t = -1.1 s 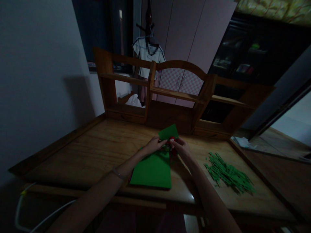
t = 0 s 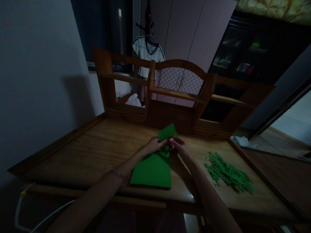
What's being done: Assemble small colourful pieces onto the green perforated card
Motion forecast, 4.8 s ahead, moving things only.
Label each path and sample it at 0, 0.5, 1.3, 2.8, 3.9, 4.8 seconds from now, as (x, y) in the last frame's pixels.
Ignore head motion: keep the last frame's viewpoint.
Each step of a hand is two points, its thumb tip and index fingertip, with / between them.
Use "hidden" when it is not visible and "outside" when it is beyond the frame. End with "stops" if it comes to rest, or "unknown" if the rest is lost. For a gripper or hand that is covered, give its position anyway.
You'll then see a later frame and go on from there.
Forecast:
left hand: (168, 141)/(166, 145) (168, 141)/(166, 145) (167, 142)/(168, 142) (167, 144)/(168, 145) (167, 140)/(164, 147) (166, 138)/(166, 136)

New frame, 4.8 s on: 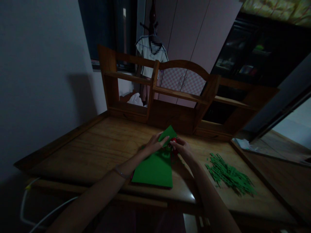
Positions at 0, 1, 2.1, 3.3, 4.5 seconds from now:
red craft punch: (173, 142) (179, 138) (174, 139) (174, 141) (174, 143)
right hand: (172, 143)/(172, 142) (182, 136)/(181, 136) (174, 141)/(174, 138) (174, 142)/(174, 140) (173, 142)/(173, 143)

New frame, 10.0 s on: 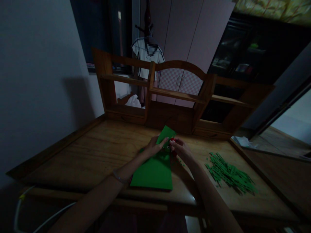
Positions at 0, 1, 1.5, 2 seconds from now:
red craft punch: (173, 142) (178, 139) stops
right hand: (172, 142)/(172, 141) (181, 135)/(177, 137) stops

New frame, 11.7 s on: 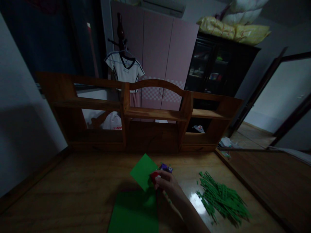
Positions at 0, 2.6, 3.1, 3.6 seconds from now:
small green card: (144, 172) (143, 182) (145, 181) (153, 169)
red craft punch: (155, 178) (154, 186) (156, 185) (161, 177)
right hand: (157, 179)/(154, 177) (156, 187)/(152, 184) (158, 187)/(153, 182) (166, 176)/(161, 173)

